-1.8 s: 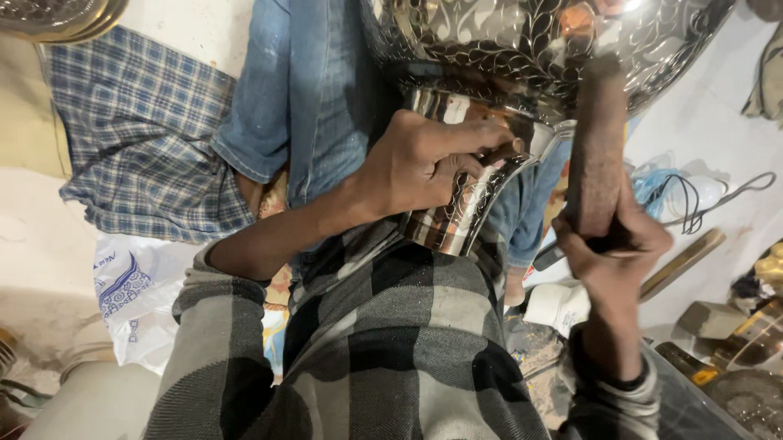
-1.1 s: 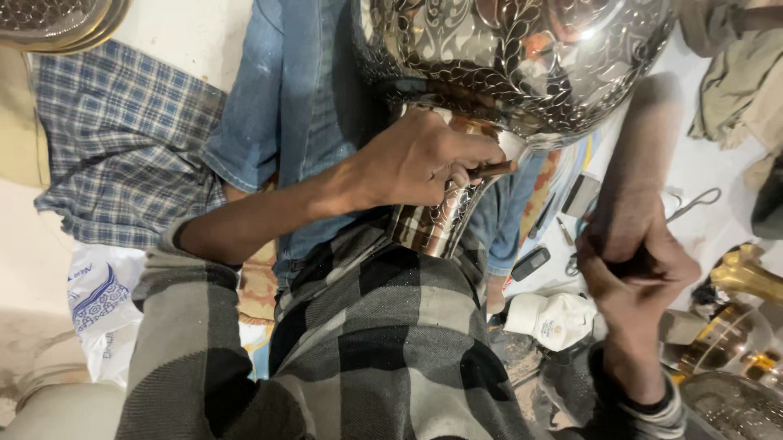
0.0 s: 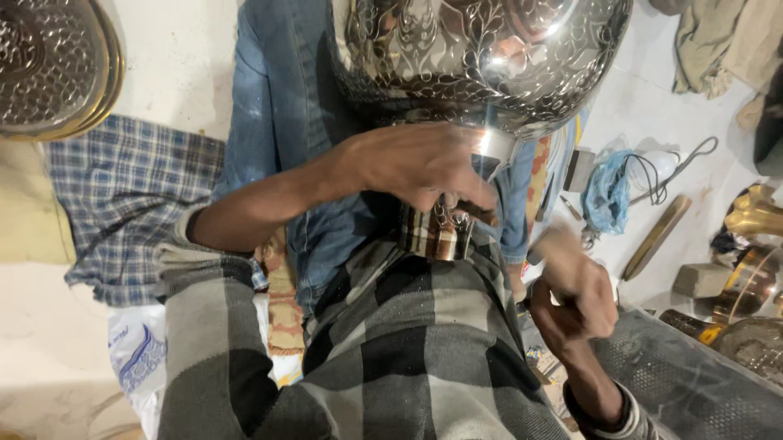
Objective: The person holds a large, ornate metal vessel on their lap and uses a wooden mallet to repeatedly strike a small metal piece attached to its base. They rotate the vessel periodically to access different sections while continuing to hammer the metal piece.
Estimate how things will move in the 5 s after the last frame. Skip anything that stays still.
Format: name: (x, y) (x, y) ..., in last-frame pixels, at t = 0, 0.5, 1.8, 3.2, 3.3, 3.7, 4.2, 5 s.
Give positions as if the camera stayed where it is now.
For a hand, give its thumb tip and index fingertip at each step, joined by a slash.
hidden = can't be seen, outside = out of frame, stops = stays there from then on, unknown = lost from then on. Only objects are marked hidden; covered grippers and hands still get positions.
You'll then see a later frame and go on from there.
wooden mallet stick: (569, 269) (557, 228) (499, 82) (577, 193) (549, 195) (662, 256) (580, 208) (528, 96)
small metal chisel: (475, 211) (472, 199) (423, 180) (468, 187) (466, 192) (468, 210) (469, 204) (428, 183)
left hand: (454, 198)/(487, 202) (443, 174)/(473, 187) (414, 181)/(425, 162) (434, 185)/(482, 170) (440, 185)/(482, 176) (449, 198)/(481, 206) (445, 191)/(484, 190) (412, 187)/(428, 175)
right hand: (550, 276)/(568, 269) (572, 261)/(593, 232) (598, 144)/(540, 79) (591, 237)/(592, 198) (591, 239)/(596, 204) (609, 266)/(604, 250) (591, 245)/(600, 213) (630, 162)/(602, 152)

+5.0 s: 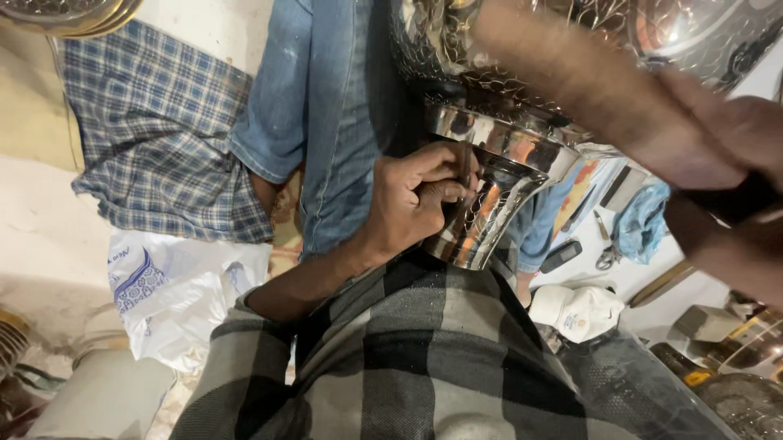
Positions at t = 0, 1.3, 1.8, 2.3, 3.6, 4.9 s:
wooden mallet stick: (606, 98) (581, 182) (643, 224) (665, 286) (571, 139) (579, 134)
small metal chisel: (466, 177) (482, 188) (503, 198) (504, 226) (467, 184) (476, 186)
left hand: (447, 177)/(468, 170) (470, 182)/(498, 175) (461, 193)/(511, 189) (488, 205)/(528, 217) (444, 192)/(472, 178) (460, 187)/(487, 171)
right hand: (700, 203)/(672, 185) (651, 265)/(646, 217) (628, 280)/(665, 210) (611, 305)/(646, 280) (650, 204)/(637, 122) (667, 223)/(638, 160)

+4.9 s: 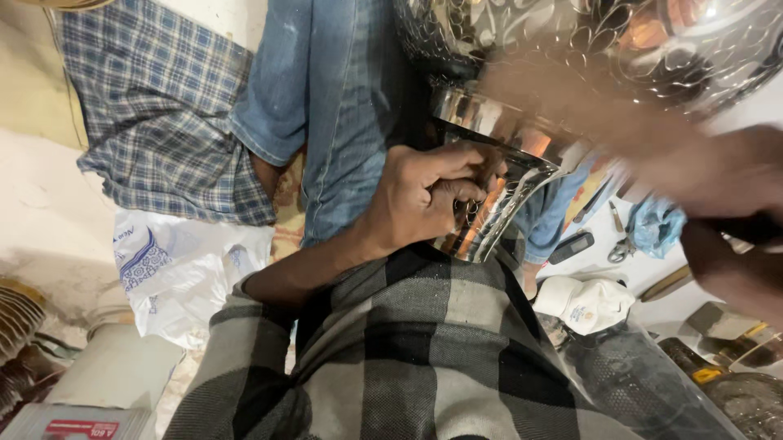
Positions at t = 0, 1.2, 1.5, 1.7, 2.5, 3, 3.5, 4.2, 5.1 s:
wooden mallet stick: (599, 120) (595, 238) (686, 166) (657, 93) (552, 132) (651, 94) (576, 171) (655, 260) (644, 204)
small metal chisel: (483, 174) (497, 212) (484, 194) (470, 182) (470, 179) (478, 182) (476, 189) (509, 219) (501, 190)
left hand: (466, 175)/(496, 158) (473, 203)/(525, 206) (462, 189)/(501, 175) (445, 186)/(475, 176) (454, 181)/(477, 168) (458, 179)/(484, 168) (459, 200)/(496, 175) (472, 204)/(533, 211) (473, 197)/(511, 185)
right hand: (691, 220)/(663, 150) (644, 291)/(668, 249) (665, 266)/(659, 192) (676, 232)/(654, 151) (642, 202)/(607, 106) (661, 203)/(645, 161) (663, 249)/(646, 190) (630, 301)/(657, 263) (623, 275)/(677, 225)

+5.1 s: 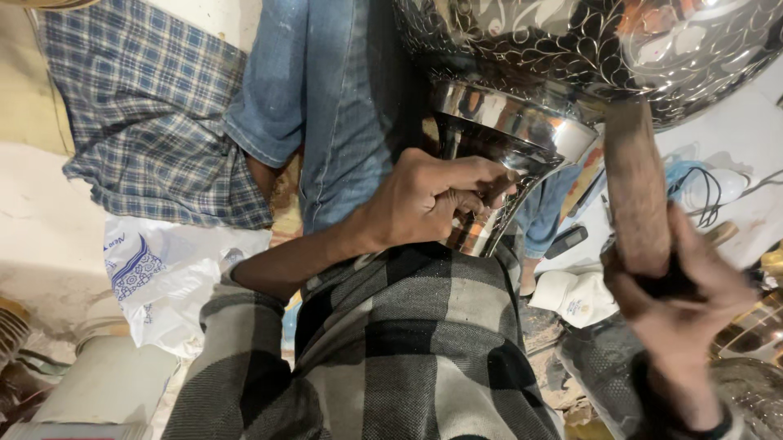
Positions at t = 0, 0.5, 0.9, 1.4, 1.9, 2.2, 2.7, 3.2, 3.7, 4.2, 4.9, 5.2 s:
large engraved metal vase: (563, 61) (563, 61) (563, 61) (563, 61) (563, 61) (563, 61) (582, 54) (578, 45) (571, 46) (537, 41) (570, 10) (536, 46)
wooden mallet stick: (639, 196) (540, 161) (539, 131) (540, 120) (548, 161) (496, 270) (413, 281) (414, 275) (420, 296) (389, 288) (441, 289) (409, 284)
small metal chisel: (499, 186) (468, 194) (461, 186) (465, 182) (468, 193) (385, 112) hidden hidden hidden hidden hidden hidden
left hand: (471, 194)/(510, 181) (451, 192)/(484, 177) (446, 189)/(468, 173) (449, 187)/(470, 165) (453, 192)/(476, 182) (396, 120)/(402, 117) (413, 90)/(457, 104) (413, 100)/(466, 127) (396, 98)/(449, 125) (388, 109)/(432, 128) (392, 74)/(430, 100) (397, 102)/(432, 120)
right hand: (620, 266)/(672, 214) (644, 227)/(606, 160) (644, 204)/(598, 134) (634, 193)/(604, 118) (649, 225)/(616, 147) (514, 277)/(518, 259) (452, 266)/(470, 245) (446, 272)/(465, 250) (447, 274)/(470, 246) (429, 277)/(441, 245) (435, 257)/(472, 224) (427, 267)/(446, 235)

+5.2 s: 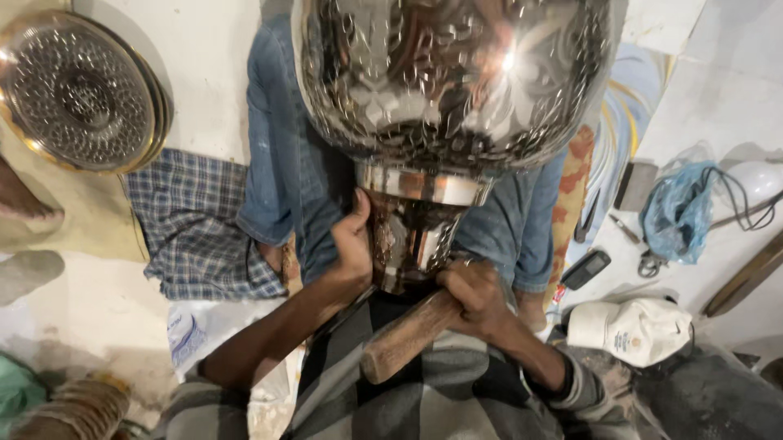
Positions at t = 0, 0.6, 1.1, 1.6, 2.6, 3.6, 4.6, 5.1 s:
large engraved metal vase: (450, 98) (453, 104) (470, 108) (455, 114) (445, 132) stops
wooden mallet stick: (414, 332) (405, 336) (441, 364) (429, 355) (544, 221) (582, 306) (496, 206) (458, 182)
small metal chisel: hidden hidden hidden hidden (425, 244) (459, 268) (410, 240) (395, 237)
left hand: (357, 170)/(396, 177) (361, 162)/(410, 167) (344, 174)/(369, 176) (362, 173)/(389, 160) (416, 249)/(439, 226) (430, 287)/(473, 256) (391, 244)/(410, 226) (399, 244)/(395, 233)
right hand: (431, 313)/(442, 279) (438, 311)/(442, 281) (428, 303)/(437, 284) (451, 316)/(454, 286) (491, 258)/(502, 259) (547, 324)/(566, 300) (581, 267)/(548, 194) (554, 242)/(505, 173)

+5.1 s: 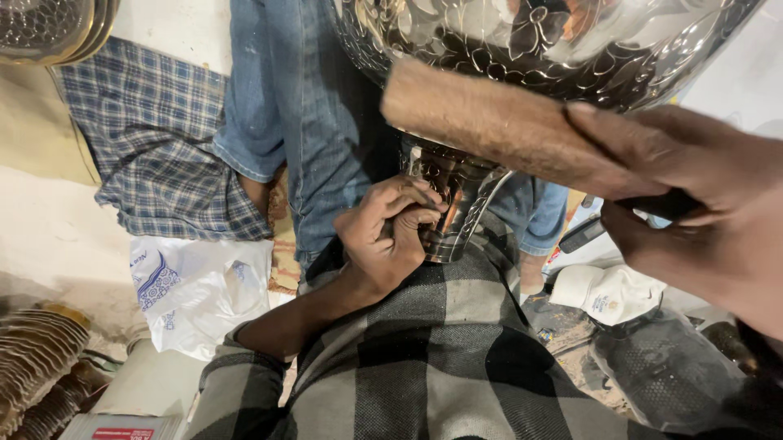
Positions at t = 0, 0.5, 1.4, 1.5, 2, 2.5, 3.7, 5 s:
wooden mallet stick: (514, 132) (509, 146) (644, 248) (560, 249) (560, 268) (565, 247) (569, 164) (527, 134)
small metal chisel: (418, 189) (435, 195) (482, 219) (481, 218) (486, 233) (496, 212) (459, 193) (447, 193)
left hand: (420, 198)/(420, 184) (425, 197)/(440, 196) (436, 218)/(490, 201) (441, 207)/(487, 197) (450, 218)/(499, 221) (435, 201)/(505, 188) (426, 216)/(461, 175) (425, 193)/(449, 180)
right hand: (617, 218)/(583, 128) (642, 215)/(588, 180) (597, 297)/(614, 253) (586, 297)/(599, 263) (563, 299)/(580, 282) (535, 289)/(571, 245) (608, 230)/(616, 161) (634, 224)/(594, 150)

